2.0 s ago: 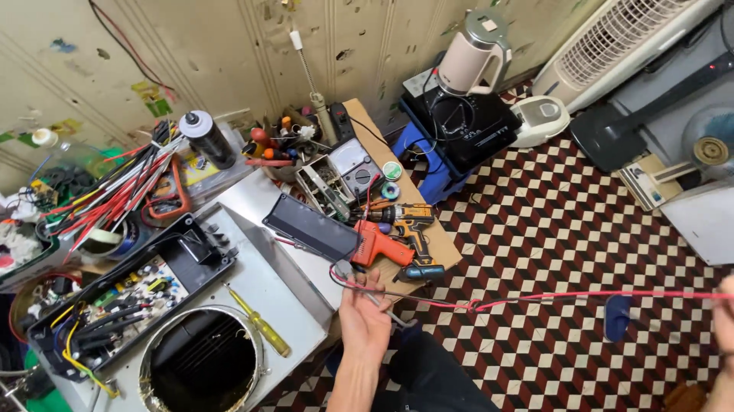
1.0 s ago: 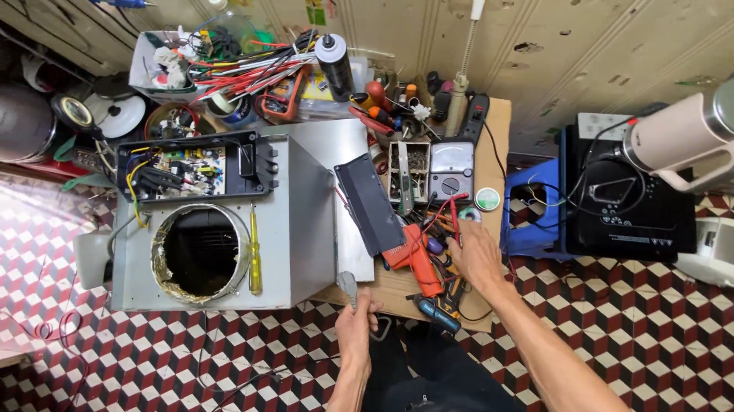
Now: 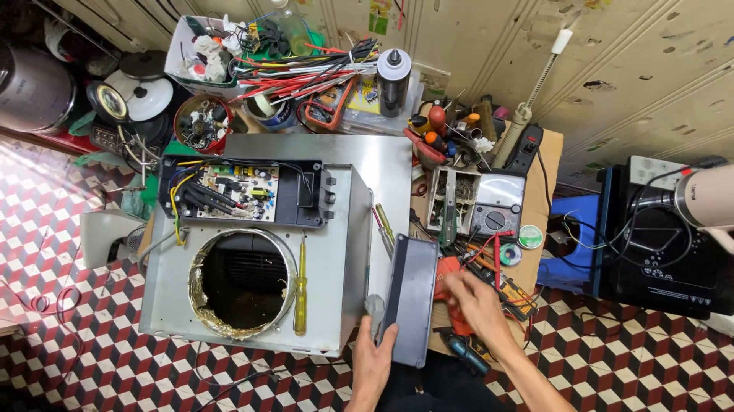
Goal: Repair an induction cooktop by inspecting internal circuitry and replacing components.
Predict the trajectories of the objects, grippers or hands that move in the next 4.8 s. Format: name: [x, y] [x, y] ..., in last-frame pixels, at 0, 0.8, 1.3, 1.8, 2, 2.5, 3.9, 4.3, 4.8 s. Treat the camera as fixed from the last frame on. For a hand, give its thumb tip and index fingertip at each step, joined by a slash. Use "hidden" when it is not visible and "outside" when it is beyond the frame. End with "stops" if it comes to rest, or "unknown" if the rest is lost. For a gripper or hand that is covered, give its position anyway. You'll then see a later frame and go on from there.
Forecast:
grey power plug with cord: [375, 308] [418, 301] [446, 297] [528, 302] [503, 301] [457, 313] [474, 309] [441, 322] [417, 346]
red and black multimeter test leads: [498, 261] [498, 261] [498, 261] [498, 261] [498, 261] [498, 261] [498, 261] [498, 261] [485, 245]
dark plastic circuit box cover: [411, 300] [452, 294] [478, 290] [585, 294] [663, 285] [648, 250] [643, 240] [646, 235] [649, 237]
pair of small tester screwdrivers: [384, 229] [404, 210] [575, 325] [634, 320] [708, 303] [698, 253] [663, 219] [646, 226] [646, 226]
right hand: [443, 282]/[438, 285] [406, 221]/[402, 221] [570, 302]/[557, 300] [623, 318]/[616, 317] [698, 306]/[691, 314] [694, 256]/[695, 261] [670, 236]/[684, 221] [662, 240]/[686, 224] [502, 254]/[500, 249]

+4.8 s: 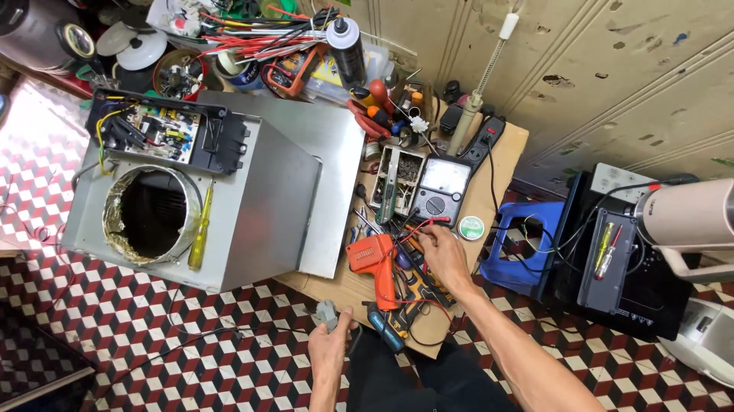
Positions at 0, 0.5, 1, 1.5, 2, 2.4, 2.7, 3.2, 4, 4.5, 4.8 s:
grey power plug with cord: [327, 314] [346, 272] [350, 276] [346, 273] [324, 260] [321, 257] [343, 245] [341, 240] [373, 286] [388, 306] [364, 306]
red and black multimeter test leads: [422, 227] [428, 235] stops
orange soldering gun: [374, 259] [374, 259] [374, 259] [374, 247] [371, 246] [387, 258] [390, 267] [388, 270] [434, 319] [484, 342] [505, 327]
left hand: [347, 309]/[349, 325] [360, 276]/[358, 280] [362, 285]/[361, 292] [361, 275]/[363, 284] [340, 263]/[346, 272] [338, 257]/[347, 267] [352, 241]/[365, 259] [370, 248]/[365, 251] [389, 293]/[390, 311] [406, 313]/[414, 328] [384, 310]/[395, 318]
right hand: [426, 236]/[428, 231] [422, 281]/[441, 252] [415, 302]/[422, 298] [375, 287]/[400, 276] [363, 266]/[384, 260] [399, 272]/[404, 270] [404, 275]/[410, 267] [423, 261]/[426, 269] [456, 370]/[445, 376] outside [590, 398]/[568, 398]

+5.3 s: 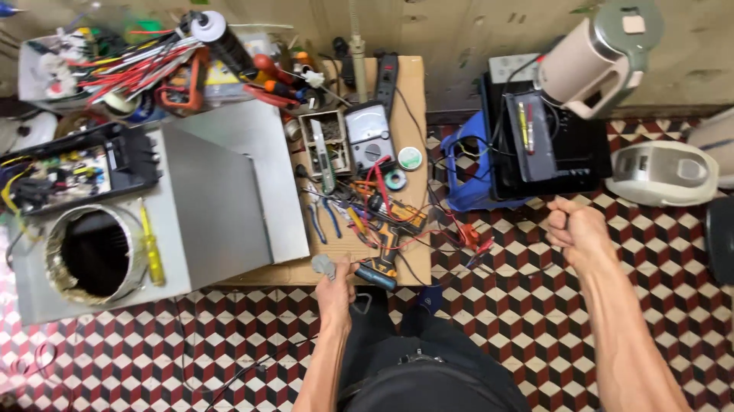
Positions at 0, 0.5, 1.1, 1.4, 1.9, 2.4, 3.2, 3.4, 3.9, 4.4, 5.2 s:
grey power plug with cord: [322, 265] [326, 223] [327, 222] [315, 225] [281, 248] [259, 244] [264, 244] [265, 240] [266, 233] [263, 228] [241, 176]
blue-handled pliers: [322, 216] [322, 216] [322, 216] [327, 218] [315, 229] [294, 224] [298, 226] [297, 221] [300, 212] [304, 212] [324, 175]
purple-handled screwdriver: [370, 210] [370, 210] [370, 210] [370, 210] [370, 210] [353, 206] [319, 199] [309, 197] [338, 147] [306, 75] [288, 84]
left hand: [343, 260]/[350, 260] [340, 228]/[329, 233] [335, 237]/[325, 229] [326, 236]/[319, 234] [302, 241]/[304, 242] [281, 236]/[284, 235] [285, 236]/[289, 236] [286, 233]/[292, 233] [283, 227]/[289, 227] [280, 223]/[290, 225] [254, 172]/[273, 169]
right hand: [558, 206]/[548, 210] [523, 226]/[542, 214] [368, 248]/[371, 242] [344, 217]/[345, 214] [324, 204]/[321, 191] [323, 210]/[322, 205] [309, 193]/[321, 197] [288, 165]/[300, 173] [303, 144]/[317, 141] [272, 72]/[278, 56] [294, 150]/[282, 142]

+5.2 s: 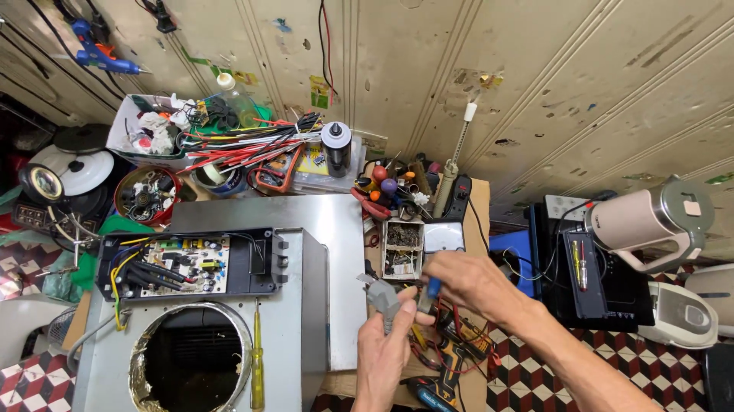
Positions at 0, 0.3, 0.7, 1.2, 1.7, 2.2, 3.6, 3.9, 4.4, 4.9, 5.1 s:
grey power plug with cord: [383, 298] [387, 288] [385, 291] [389, 323] [388, 343] [376, 341] [381, 314] [380, 299] [378, 333] [390, 307] [383, 296]
red and black multimeter test leads: [455, 320] [455, 320] [455, 320] [455, 320] [455, 320] [455, 320] [455, 320] [452, 306] [458, 289] stops
blue-handled pliers: [430, 292] [439, 275] [434, 271] [475, 190] hidden hidden hidden hidden hidden hidden hidden
green utility knife: [406, 270] [406, 270] [406, 270] [406, 270] [406, 270] [406, 270] [406, 270] [402, 269] [404, 299] [426, 290] [422, 279]
tool holder cup full of tools: [385, 195] [385, 195] [385, 195] [385, 195] [385, 195] [386, 194] [402, 161] [393, 162] stops
small black hand tool: hidden hidden hidden hidden hidden hidden hidden hidden [443, 336] [440, 311] [463, 244]
left hand: [407, 302]/[413, 294] [418, 294]/[413, 278] [408, 276]/[426, 281] [397, 314]/[416, 313] [383, 340]/[405, 337] [383, 330]/[400, 333] [399, 307]/[400, 311] [397, 287]/[398, 297] [401, 322]/[399, 328] [414, 309]/[415, 316] [409, 290]/[413, 303]
right hand: [441, 281]/[431, 270] [438, 261]/[446, 263] [466, 281]/[457, 270] [491, 186]/[490, 180] [439, 178]/[435, 172] [397, 220]/[393, 217] [428, 168]/[421, 173] [457, 260]/[448, 258] [447, 323]/[443, 318] [438, 320]/[433, 307] [463, 255]/[460, 256]

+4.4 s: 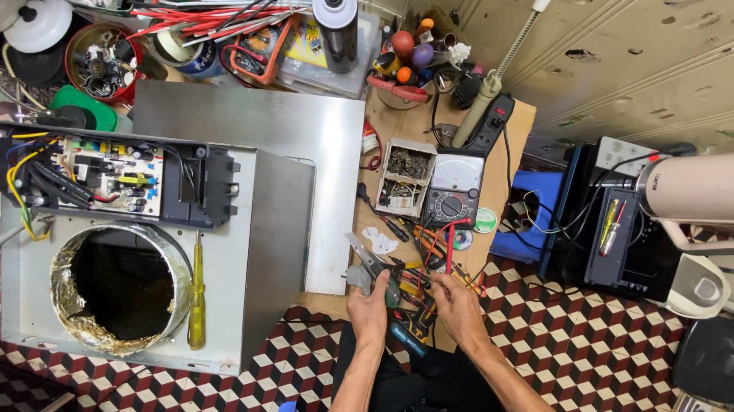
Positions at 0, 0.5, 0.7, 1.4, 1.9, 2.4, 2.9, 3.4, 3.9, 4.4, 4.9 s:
grey power plug with cord: [359, 278] [372, 260] [365, 250] [387, 263] [398, 246] [393, 248] [388, 251] [367, 285] [384, 235] [378, 284] [362, 298]
green utility knife: [377, 271] [397, 258] [391, 249] [413, 264] [424, 244] [453, 183] [463, 10] [452, 17] [443, 22] stops
small black hand tool: [429, 295] [428, 278] [478, 206] [458, 82] [449, 65] hidden hidden hidden hidden hidden hidden
red and black screwdriver: hidden hidden hidden hidden hidden hidden hidden [396, 232] [398, 235] [397, 266] [391, 275]
thin orange-handled tool: hidden hidden hidden hidden hidden hidden [430, 245] [430, 245] [430, 245] [437, 242] [469, 261]
left hand: [385, 272]/[384, 277] [399, 269]/[400, 274] [395, 249]/[399, 262] [415, 261]/[423, 268] [424, 250]/[428, 267] [457, 195]/[458, 206] [397, 244]/[414, 265] [384, 284]/[384, 298] [406, 235]/[395, 249] [399, 282]/[400, 290] [386, 291]/[385, 291]
right hand: [436, 283]/[434, 275] [422, 289]/[421, 270] [474, 220]/[470, 218] [464, 99]/[466, 85] [441, 84]/[447, 88] [476, 200]/[477, 177] [471, 6]/outside [423, 40]/[432, 25] [498, 173]/[507, 152] [442, 258]/[449, 255] [477, 259]/[475, 274]

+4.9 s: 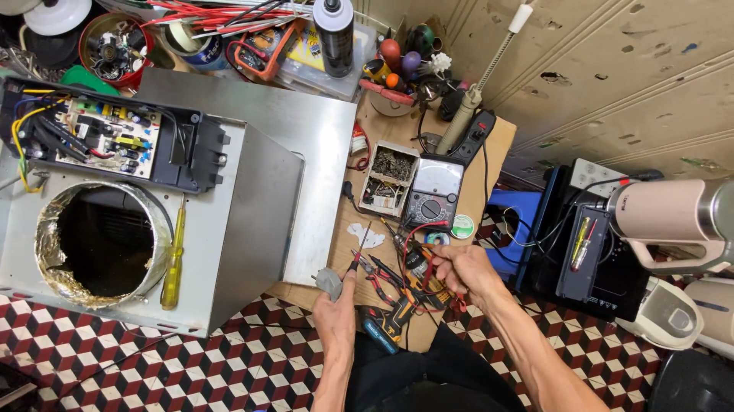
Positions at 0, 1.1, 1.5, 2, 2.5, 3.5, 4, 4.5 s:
grey power plug with cord: [328, 282] [343, 259] [342, 241] [351, 231] [340, 222] [363, 232] [279, 292] [300, 317]
red and black screwdriver: [357, 259] [370, 235] [371, 219] [379, 209] [370, 204] [453, 7] [419, 79] hidden
thin orange-handled tool: [431, 252] [437, 81] [429, 65] [406, 69] hidden hidden hidden hidden
left hand: [351, 275]/[351, 277] [367, 252]/[364, 247] [369, 235]/[366, 229] [375, 226]/[373, 220] [374, 216]/[366, 210] [367, 232]/[376, 235] [289, 290]/[309, 297] [313, 322]/[310, 329]
right hand: [439, 250]/[437, 265] [435, 92]/[436, 96] [424, 71]/[434, 77] [405, 70]/[413, 69] [397, 78]/[409, 74] [438, 18]/outside [414, 66]/[415, 56] [470, 157]/[470, 141]

